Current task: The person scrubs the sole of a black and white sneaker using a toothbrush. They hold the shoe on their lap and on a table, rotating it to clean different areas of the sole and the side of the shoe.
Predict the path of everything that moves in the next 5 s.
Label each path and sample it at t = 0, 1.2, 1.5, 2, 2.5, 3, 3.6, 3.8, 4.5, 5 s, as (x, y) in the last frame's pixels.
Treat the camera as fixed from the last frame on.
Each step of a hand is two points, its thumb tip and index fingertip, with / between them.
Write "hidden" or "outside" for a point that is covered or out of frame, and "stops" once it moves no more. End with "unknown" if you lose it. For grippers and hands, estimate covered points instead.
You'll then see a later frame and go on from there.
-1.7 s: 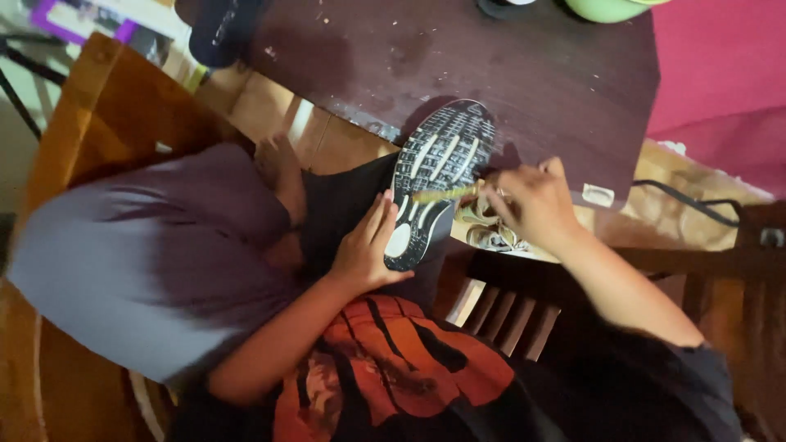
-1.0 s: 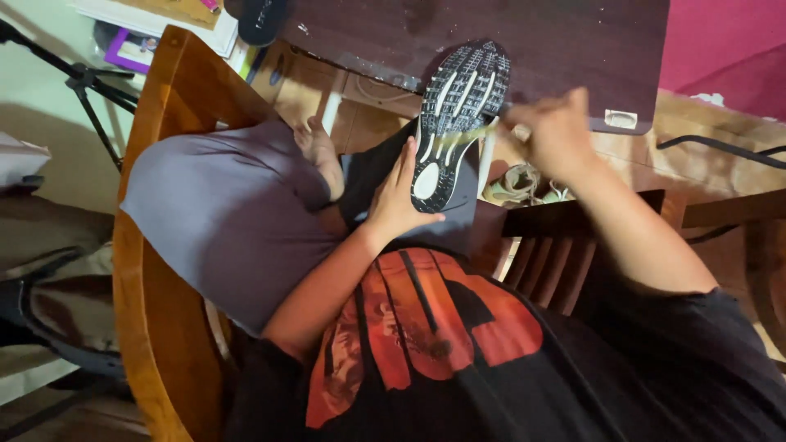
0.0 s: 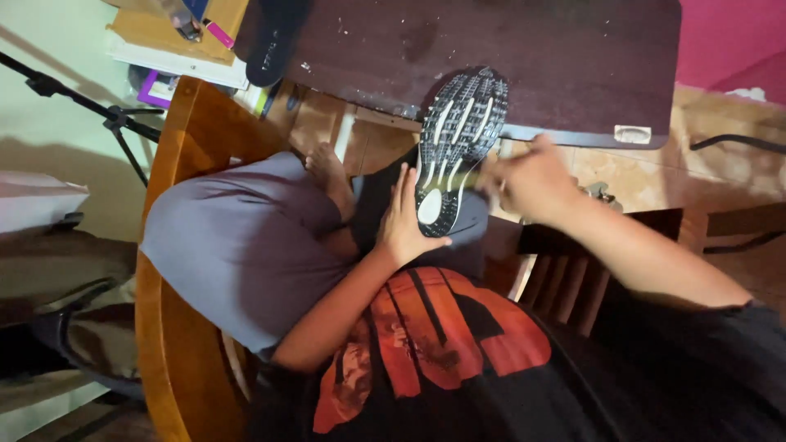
yellow toothbrush: (469, 179) (484, 175) (490, 159) (519, 99) (519, 104) (524, 107) (520, 117) (495, 155) (502, 143) (493, 180)
right hand: (488, 177)/(501, 176) (523, 178)/(516, 173) (532, 171)/(529, 168) (547, 132)/(547, 135) (549, 136)/(548, 134) (562, 136)/(563, 137) (558, 151)/(560, 153) (533, 156)/(531, 157) (531, 150)/(534, 144) (532, 202)/(517, 187)

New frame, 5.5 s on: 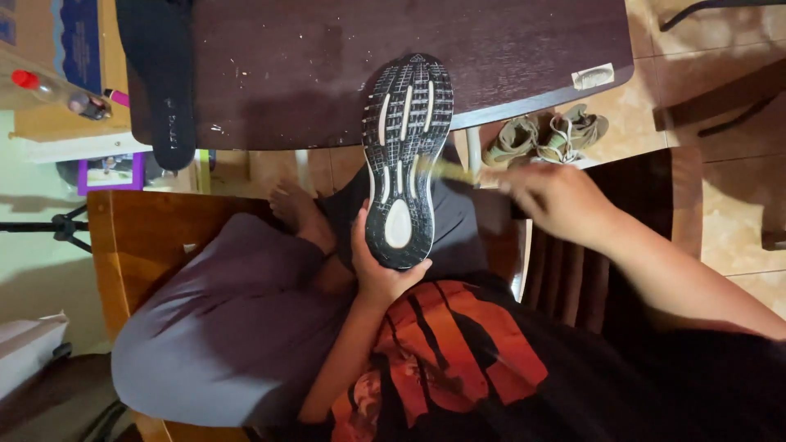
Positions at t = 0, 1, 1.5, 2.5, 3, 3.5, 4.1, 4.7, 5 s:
yellow toothbrush: (461, 174) (465, 187) (465, 206) (448, 231) (451, 231) (480, 187) (467, 253) (472, 224) (467, 252)
left hand: (433, 259)/(361, 210) (444, 278)/(371, 203) stops
right hand: (504, 200)/(486, 196) (516, 216)/(506, 221) (507, 218)/(498, 226) (490, 234)/(469, 230) (491, 230)/(469, 227) (516, 195)/(500, 192) (519, 233)/(502, 239) (520, 217)/(505, 219) (519, 237)/(495, 241)

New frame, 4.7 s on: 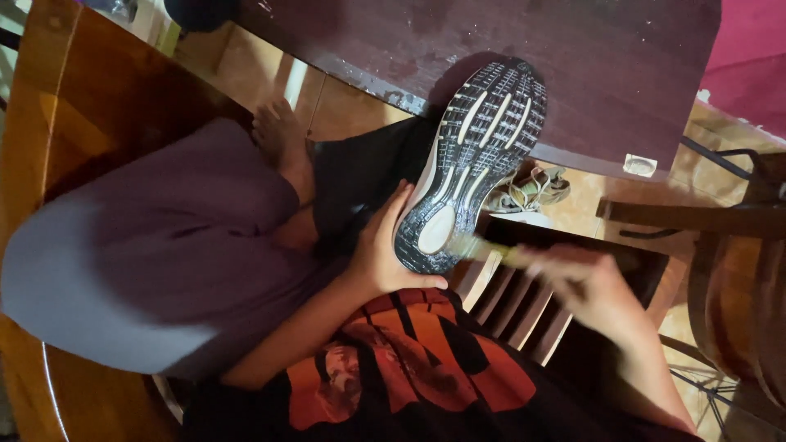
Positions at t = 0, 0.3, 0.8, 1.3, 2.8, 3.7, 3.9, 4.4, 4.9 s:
yellow toothbrush: (494, 252) (478, 277) (486, 260) (498, 250) (511, 218) (470, 283) (473, 281) (499, 251) (493, 269)
left hand: (443, 292)/(407, 189) (443, 293)/(407, 189) (443, 289)/(407, 190) (443, 291)/(408, 190) (440, 309)/(397, 187) (442, 262)/(399, 193) (441, 271)/(394, 190) (442, 296)/(405, 191) (443, 295)/(407, 191)
right hand: (543, 266)/(530, 262) (534, 284)/(515, 280) (535, 276)/(519, 275) (537, 265)/(523, 258) (540, 253)/(528, 232) (514, 293)/(499, 284) (516, 290)/(501, 280) (533, 277)/(523, 274) (526, 284)/(513, 280)

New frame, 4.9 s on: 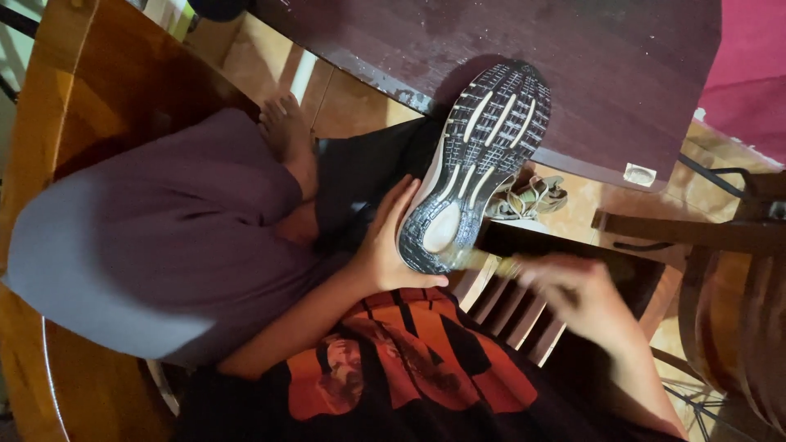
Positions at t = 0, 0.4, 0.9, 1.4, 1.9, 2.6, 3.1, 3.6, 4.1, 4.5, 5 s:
yellow toothbrush: (495, 264) (506, 231) (511, 237) (502, 243) (509, 234) (492, 247) (487, 238) (467, 250) (452, 274) (462, 244) (460, 243)
right hand: (527, 279)/(515, 276) (545, 276)/(530, 271) (549, 279)/(531, 271) (535, 277)/(524, 275) (537, 272)/(528, 272) (526, 268)/(516, 265) (511, 268)/(505, 266) (496, 283)/(497, 288) (493, 280)/(493, 287) (489, 272)/(483, 266) (490, 268)/(488, 266)

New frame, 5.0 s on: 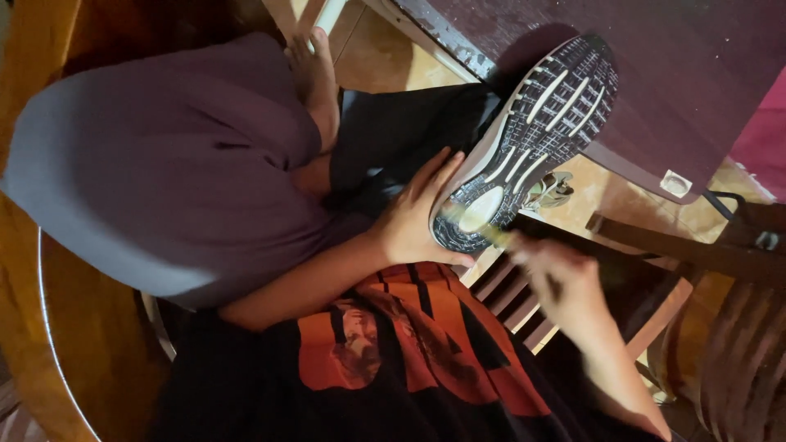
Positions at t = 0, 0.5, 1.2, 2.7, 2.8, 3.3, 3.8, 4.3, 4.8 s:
black and white sneaker: (523, 142) (523, 144) (523, 145) (654, 112) (653, 108) (641, 139) (650, 125) (620, 19) outside
yellow toothbrush: (489, 231) (513, 219) (486, 233) (652, 120) (646, 119) (654, 132) (579, 169) (686, 75) outside
left hand: (472, 273)/(462, 156) (470, 273)/(459, 156) (469, 273)/(459, 155) (575, 177)/(602, 77) (571, 179)/(599, 83) (565, 185)/(598, 124) (566, 168)/(583, 102) (559, 120)/(542, 26) (549, 66)/outside
right hand: (517, 262)/(514, 259) (532, 251)/(531, 255) (524, 250)/(522, 253) (679, 151)/(685, 134) (666, 161)/(665, 158) (688, 145)/(687, 143) (625, 168)/(640, 170) (753, 49)/(775, 90) outside

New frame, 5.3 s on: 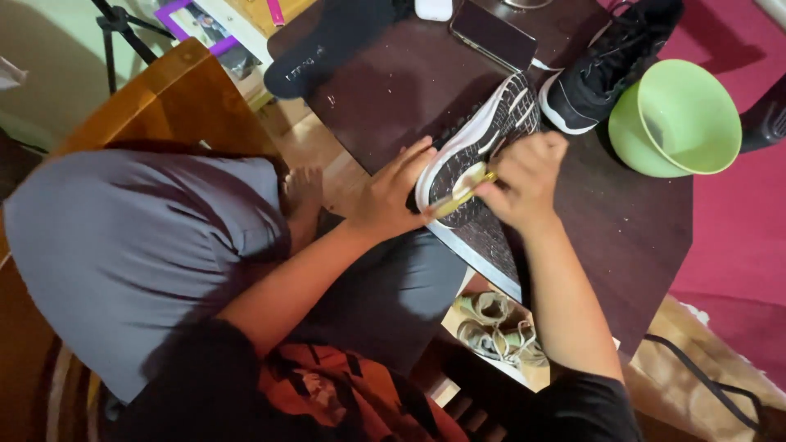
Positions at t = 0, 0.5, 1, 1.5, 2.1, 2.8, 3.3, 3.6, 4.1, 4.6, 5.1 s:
yellow toothbrush: (464, 196) (482, 158) (491, 153) (459, 183) (487, 158) (465, 181) (469, 201) (475, 196) (479, 182) (471, 181) (466, 188)
left hand: (448, 197)/(435, 146) (445, 212)/(426, 149) (444, 211)/(426, 151) (444, 214)/(427, 153) (436, 219)/(425, 151) (440, 210)/(424, 150) stops
right hand: (485, 175)/(508, 171) (493, 158)/(520, 165) (504, 157)/(529, 160) (478, 165)/(508, 168) (500, 152)/(519, 158) (481, 164)/(509, 168) (480, 180)/(504, 177) (484, 181)/(508, 175) (487, 169)/(513, 169) (485, 163)/(508, 168) (478, 172)/(506, 169)

